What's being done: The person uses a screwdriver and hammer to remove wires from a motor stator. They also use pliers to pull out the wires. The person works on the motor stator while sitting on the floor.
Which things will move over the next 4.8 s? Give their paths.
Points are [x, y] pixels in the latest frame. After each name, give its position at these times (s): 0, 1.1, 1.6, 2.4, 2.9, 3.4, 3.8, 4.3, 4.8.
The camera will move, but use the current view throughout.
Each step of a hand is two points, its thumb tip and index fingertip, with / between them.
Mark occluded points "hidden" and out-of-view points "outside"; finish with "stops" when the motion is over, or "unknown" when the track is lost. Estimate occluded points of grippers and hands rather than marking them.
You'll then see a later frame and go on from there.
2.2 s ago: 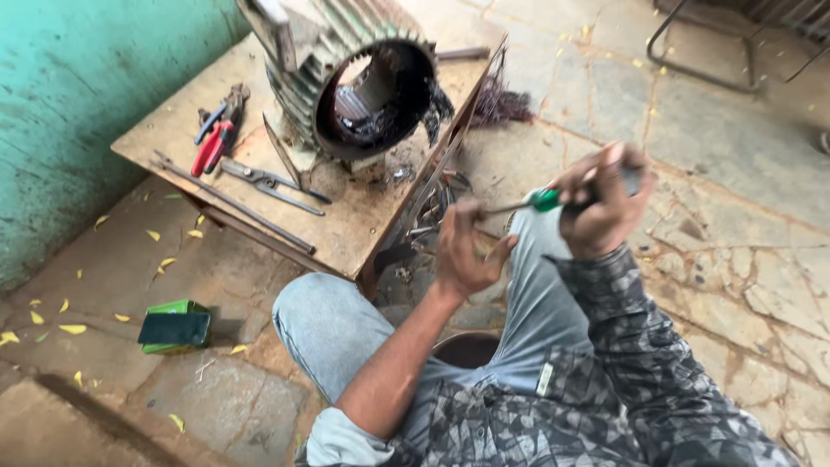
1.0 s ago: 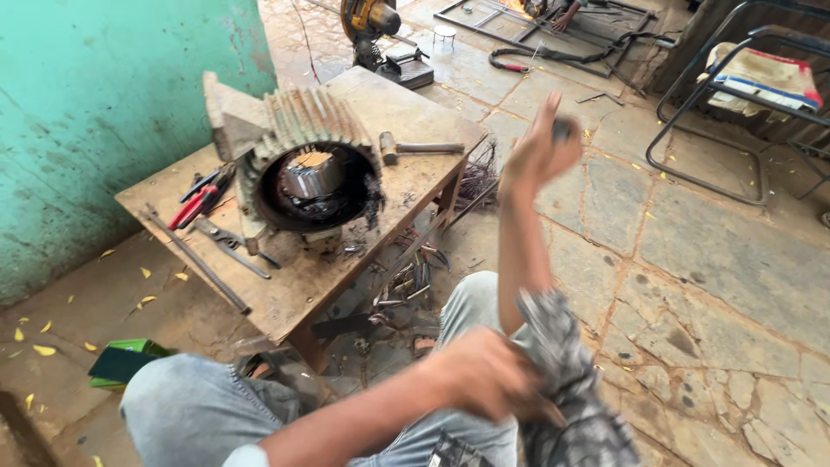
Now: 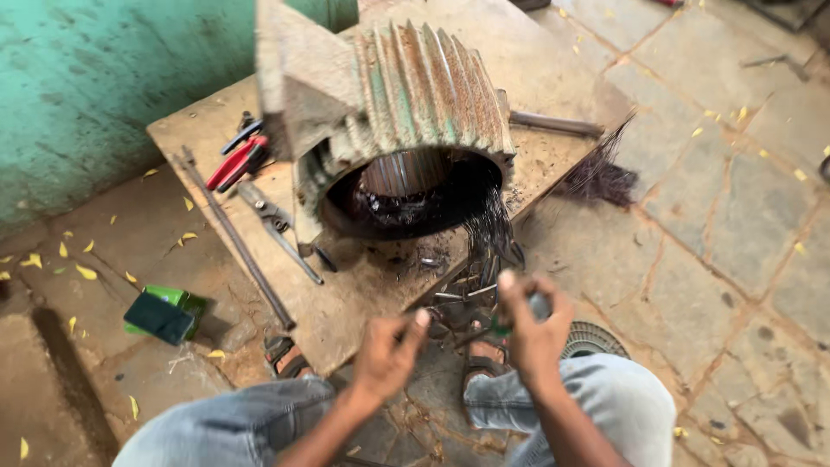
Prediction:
long screwdriver with green handle: [490, 330] [425, 400] [400, 361] [396, 332] [378, 331] [404, 344] [430, 344] [444, 339] [349, 421]
left hand: [421, 318]/[411, 349] [427, 410]/[429, 438] [403, 372]/[412, 398] [397, 337]/[409, 364] [384, 327]/[383, 331] [401, 331]/[419, 321] [415, 307]/[436, 297] [432, 293]/[450, 291] [350, 414]/[361, 406]
right hand: [505, 279]/[510, 304] [503, 339]/[478, 341] [520, 325]/[487, 335] [485, 321]/[467, 342] [476, 317]/[462, 338] [482, 319]/[467, 340] [504, 310]/[483, 327] [534, 301]/[503, 319] [480, 307]/[466, 327]

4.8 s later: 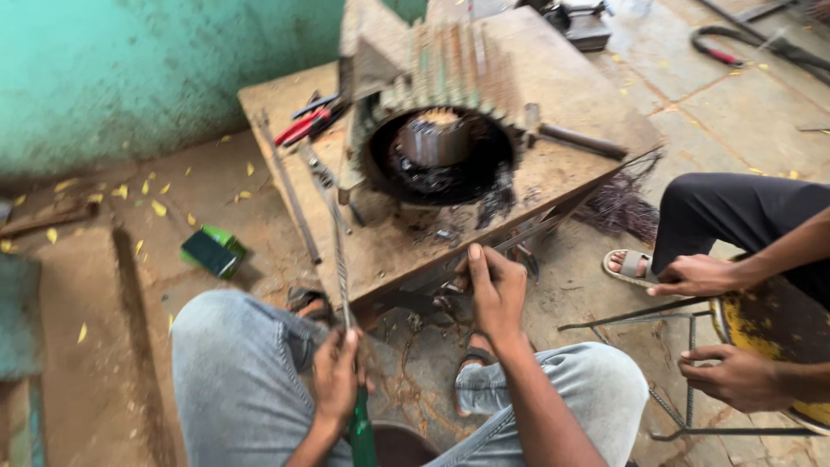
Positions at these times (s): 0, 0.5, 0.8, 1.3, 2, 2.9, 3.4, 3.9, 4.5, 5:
long screwdriver with green handle: [349, 337] [273, 220] [260, 226] [303, 240] [261, 208] [292, 162] [259, 109] [255, 125] [284, 137] [259, 132]
small sledge hammer: [568, 136] [568, 136] [568, 136] [565, 143] [566, 162] [546, 255] [557, 253] [553, 255] [546, 251] [530, 256]
left hand: [352, 330]/[361, 331] [277, 214]/[247, 190] [273, 223]/[259, 200] [276, 207]/[291, 204] [263, 187]/[274, 188] [253, 141]/[299, 164] [248, 46]/[266, 95] [238, 61]/[262, 117] [258, 67]/[292, 114] [243, 69]/[271, 108]
right hand: [473, 247]/[460, 269] [427, 273]/[443, 267] [567, 182]/[583, 185] [552, 149]/[581, 129] [579, 138]/[559, 159] [548, 252]/[526, 273] [557, 257]/[530, 277] [557, 255]/[530, 275] [549, 256]/[521, 276] [535, 256]/[515, 277]

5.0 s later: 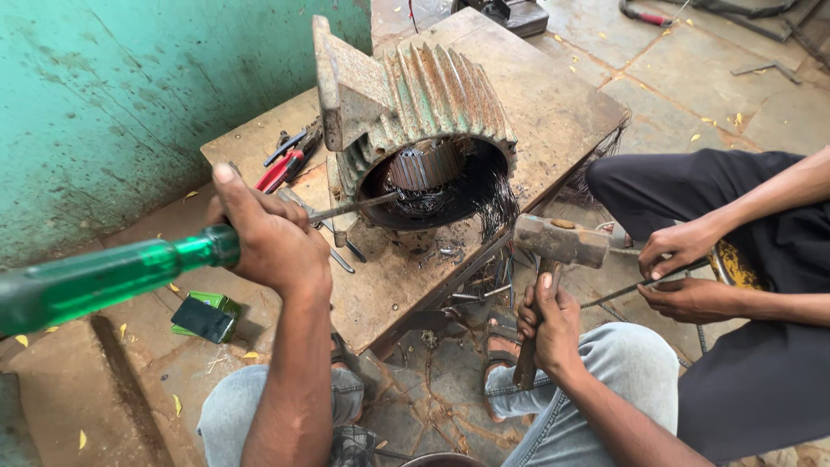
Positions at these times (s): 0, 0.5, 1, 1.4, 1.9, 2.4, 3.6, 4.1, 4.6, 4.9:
long screwdriver with green handle: [246, 237] [255, 231] [222, 224] [244, 249] [230, 244] [249, 216] [215, 218] [221, 252] [314, 226] [339, 268]
small sledge hammer: [546, 283] [549, 282] [550, 280] [518, 299] [500, 314] [502, 314] [482, 390] [458, 413] [447, 415] [452, 417]
left hand: [215, 176]/[254, 208] [213, 164]/[259, 203] [196, 163]/[217, 198] [229, 190]/[250, 230] [209, 177]/[225, 219] [245, 160]/[245, 195] [193, 185]/[208, 217] [231, 237]/[242, 231] [348, 247]/[347, 224] [342, 293]/[346, 289]
right hand: [550, 280]/[532, 302] [553, 280]/[532, 303] [551, 273]/[536, 299] [516, 292]/[507, 316] [490, 305]/[490, 331] [498, 308]/[492, 335] [458, 367]/[473, 385] [454, 420]/[455, 425] [439, 408]/[447, 408] [439, 408]/[447, 400]

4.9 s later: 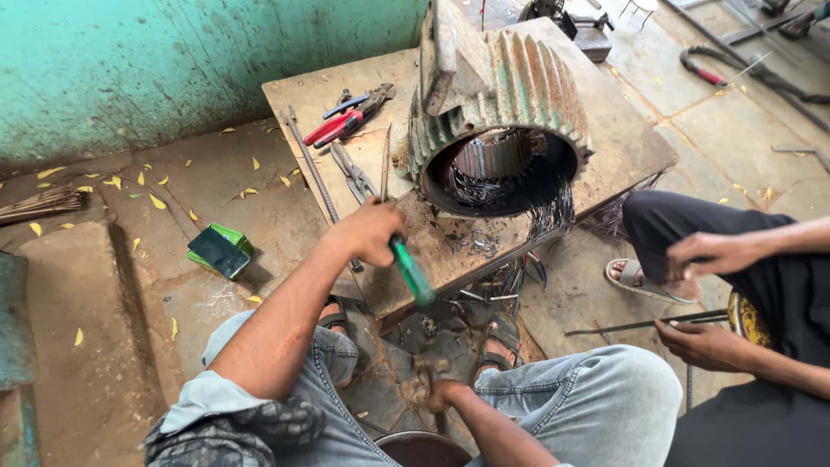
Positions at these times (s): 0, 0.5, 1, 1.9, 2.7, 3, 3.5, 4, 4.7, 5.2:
long screwdriver with green handle: [384, 231] [376, 256] [373, 254] [352, 229] [359, 237] stops
long dark metal cutting pliers: [358, 182] [358, 182] [358, 182] [446, 278] [447, 285] [463, 271] [480, 260] [469, 243] [461, 221] [459, 219]
left hand: [380, 256]/[384, 253] [375, 274]/[386, 268] [374, 270]/[388, 259] [388, 267]/[401, 242] [459, 309]/[427, 300] [474, 299]/[445, 284] [493, 296]/[465, 281] [461, 268]/[479, 271] [457, 234]/[480, 241] [468, 241]/[479, 250]
right hand: [426, 390]/[435, 386] [441, 272]/[442, 268] [404, 232]/[415, 228] [452, 323]/[466, 318] [448, 335]/[450, 325] [461, 314]/[460, 310] [473, 317]/[477, 307] [501, 290]/[496, 300] [471, 276]/[464, 291] [463, 270]/[453, 266]

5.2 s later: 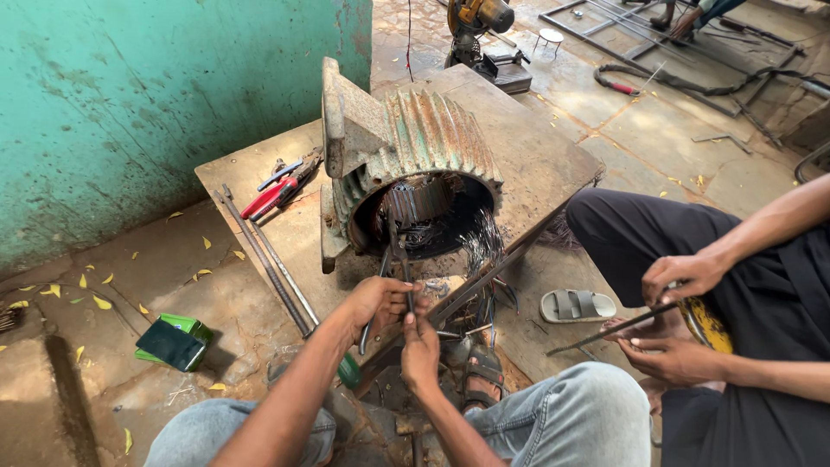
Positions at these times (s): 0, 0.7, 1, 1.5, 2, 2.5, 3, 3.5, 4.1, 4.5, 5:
left hand: [408, 286]/[422, 291] [382, 291]/[405, 291] [406, 283]/[415, 297] [406, 293]/[410, 303] [422, 285]/[407, 302] [392, 303]/[408, 300] [401, 294]/[398, 298] [412, 276]/[398, 301] [414, 265]/[415, 306] [397, 283]/[386, 306] [392, 300]/[380, 320]
right hand: [413, 314]/[405, 312] [367, 341]/[375, 331] [389, 324]/[379, 324] [406, 314]/[380, 332] [396, 306]/[375, 336] [381, 331]/[366, 324] [358, 330]/[359, 333] [426, 295]/[358, 326] [425, 293]/[382, 326] [405, 286]/[384, 301] [414, 256]/[425, 245]

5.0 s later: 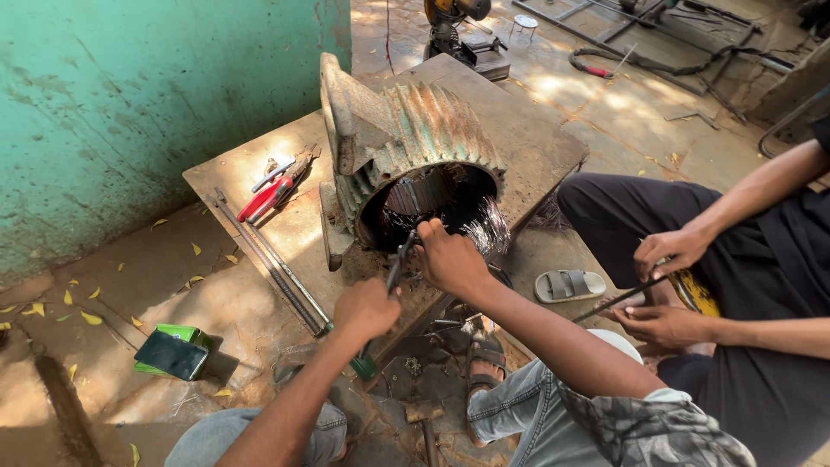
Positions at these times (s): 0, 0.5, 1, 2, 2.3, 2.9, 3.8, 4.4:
long dark metal cutting pliers: [394, 275] [408, 312] [397, 326] [277, 305] [291, 278] [307, 267] stops
left hand: [399, 293]/[388, 313] [410, 336]/[399, 314] [380, 366]/[376, 352] [280, 309]/[271, 313] [289, 282]/[288, 298] [304, 269]/[292, 272] [286, 278]/[275, 293] [298, 283]/[288, 281]
right hand: [418, 249]/[429, 238] [433, 261]/[434, 250] [437, 278]/[450, 264] [449, 283]/[454, 269] [439, 301]/[437, 274] [415, 361]/[416, 347] [406, 377]/[406, 359] [397, 383]/[396, 371]

